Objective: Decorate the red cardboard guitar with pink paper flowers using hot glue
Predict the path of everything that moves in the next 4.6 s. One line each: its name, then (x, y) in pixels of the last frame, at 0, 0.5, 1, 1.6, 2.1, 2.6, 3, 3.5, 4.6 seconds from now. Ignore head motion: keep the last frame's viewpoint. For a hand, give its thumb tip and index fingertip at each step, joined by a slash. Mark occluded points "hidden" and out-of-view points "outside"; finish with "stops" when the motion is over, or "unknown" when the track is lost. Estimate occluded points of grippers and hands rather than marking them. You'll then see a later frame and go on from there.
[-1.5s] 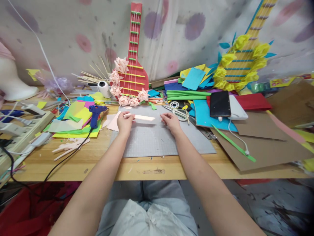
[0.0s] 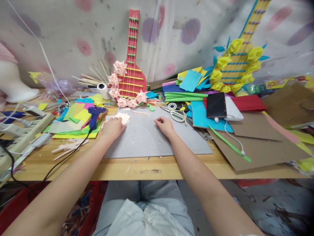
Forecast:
stack of pink paper squares: (122, 118) (123, 118) (124, 120) (142, 123) (143, 130) (144, 128) (146, 126) (142, 120) (140, 127)
left hand: (124, 125)/(120, 123) (121, 123)/(121, 120) (121, 125)/(120, 120) (137, 131)/(137, 127) (138, 123)/(136, 120) (138, 119)/(136, 119) (140, 121)/(141, 124) (137, 119)/(132, 115) (133, 124)/(133, 123)
right hand: (154, 121)/(155, 123) (154, 121)/(155, 123) (155, 120)/(155, 122) (145, 120)/(147, 117) (148, 123)/(151, 118) (149, 121)/(153, 118) (151, 118)/(156, 115) (150, 122)/(153, 115) (147, 124)/(152, 124)

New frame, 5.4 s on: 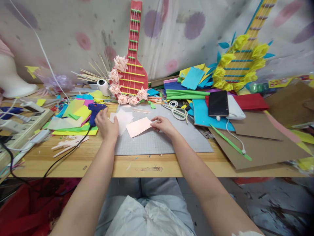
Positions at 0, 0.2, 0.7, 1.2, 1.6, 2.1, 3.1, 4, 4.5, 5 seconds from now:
stack of pink paper squares: (139, 127) (142, 124) (146, 122) (145, 124) (142, 122) (153, 127) (154, 121) (143, 124) (130, 119) (130, 119)
left hand: (117, 116)/(112, 109) (142, 127)/(142, 123) (146, 124)/(146, 124) (140, 118)/(141, 122) (118, 112)/(119, 114) (150, 113)/(150, 113) (146, 105)/(153, 108) (144, 119)/(142, 119) (125, 117)/(125, 113) (126, 123)/(125, 113)
right hand: (150, 125)/(152, 122) (150, 124)/(151, 122) (149, 121)/(149, 116) (152, 119)/(151, 113) (154, 121)/(153, 114) (166, 119)/(162, 110) (164, 114)/(161, 110) (154, 117)/(157, 112) (177, 114)/(177, 112) (177, 109)/(175, 105)

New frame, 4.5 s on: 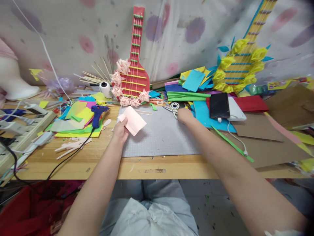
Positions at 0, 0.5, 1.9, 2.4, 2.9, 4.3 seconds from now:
stack of pink paper squares: (132, 121) (133, 121) (131, 119) (120, 116) (122, 116) (124, 117)
white-handled scissors: (175, 113) (180, 109) (162, 120) (156, 124) (153, 123) (152, 123)
left hand: (127, 118)/(128, 115) (129, 125)/(128, 115) (129, 117)/(127, 119) (115, 116)/(114, 114) (117, 116)/(116, 114) (123, 115)/(122, 110)
right hand: (179, 116)/(179, 114) (179, 111)/(177, 107) (158, 121)/(160, 123) (157, 119)/(153, 134) (154, 117)/(150, 134) (154, 116)/(150, 132)

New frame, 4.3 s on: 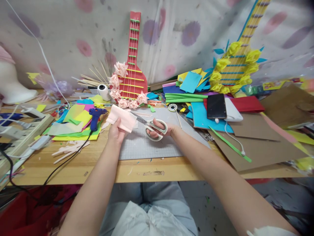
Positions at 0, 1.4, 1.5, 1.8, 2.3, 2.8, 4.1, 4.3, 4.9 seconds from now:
stack of pink paper squares: (122, 119) (125, 121) (126, 121) (129, 122) (129, 122) (130, 122) (133, 123) (133, 124) (135, 125)
white-handled scissors: (150, 125) (148, 126) (149, 126) (149, 126) (150, 127) (148, 125) (147, 124) (147, 123) (157, 117)
left hand: (121, 118)/(120, 113) (127, 119)/(123, 114) (127, 119)/(124, 114) (126, 118)/(128, 114) (130, 120)/(128, 114) (130, 120)/(128, 114) (133, 121)/(133, 115) (134, 122)/(134, 116) (124, 118)/(132, 116)
right hand: (152, 118)/(148, 134) (150, 118)/(145, 134) (151, 118)/(146, 135) (152, 117)/(147, 135) (153, 117)/(148, 136) (149, 117)/(146, 133) (147, 114)/(146, 129) (147, 114)/(145, 128) (151, 120)/(155, 121)

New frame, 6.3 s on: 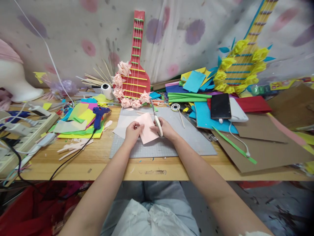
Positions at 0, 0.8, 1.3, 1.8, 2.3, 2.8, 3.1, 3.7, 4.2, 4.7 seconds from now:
stack of pink paper squares: (147, 128) (150, 130) (155, 128) (155, 129) (158, 123) (157, 126) (147, 121) (146, 124) (147, 126) (147, 126)
thin pale pink paper sheet: hidden (141, 120) (111, 95) (79, 109) (89, 113) stops
white-handled scissors: (156, 120) (163, 116) (166, 115) (165, 116) (169, 112) (170, 113) (164, 116) (160, 118) (155, 121) (156, 120)
left hand: (144, 124)/(140, 126) (142, 125)/(139, 126) (105, 95)/(100, 87) (75, 108)/(64, 102) (133, 107)/(128, 102) (157, 125)/(156, 124) (147, 122)/(146, 120) (146, 125)/(137, 116) (148, 122)/(146, 125) (148, 123)/(148, 125)
right hand: (149, 128)/(155, 124) (154, 121)/(160, 119) (158, 120)/(163, 118) (158, 121)/(162, 119) (161, 115)/(162, 114) (161, 115)/(162, 114) (155, 122)/(158, 119) (153, 125)/(155, 123) (149, 129)/(152, 125) (149, 128)/(153, 124)

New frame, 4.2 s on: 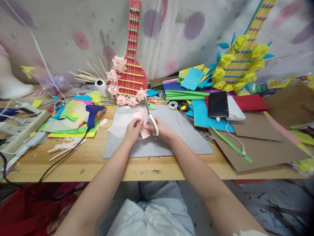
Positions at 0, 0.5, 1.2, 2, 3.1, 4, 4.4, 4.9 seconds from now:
stack of pink paper squares: (142, 125) (143, 124) (145, 125) (146, 122) (136, 120) (137, 117) (137, 123) (123, 123)
white-handled scissors: (151, 119) (152, 119) (155, 116) (161, 113) (167, 114) (176, 111) stops
left hand: (144, 121)/(142, 124) (144, 121)/(144, 124) (147, 126)/(148, 125) (143, 123)/(145, 124) (135, 122)/(136, 119) (132, 121)/(130, 107) (130, 121)/(124, 107) (118, 118)/(120, 112)
right hand: (145, 128)/(148, 123) (145, 127)/(149, 123) (146, 123)/(152, 119) (152, 118)/(157, 116) (163, 114)/(167, 119) (153, 110)/(157, 107) (141, 123)/(146, 113) (134, 122)/(135, 122)

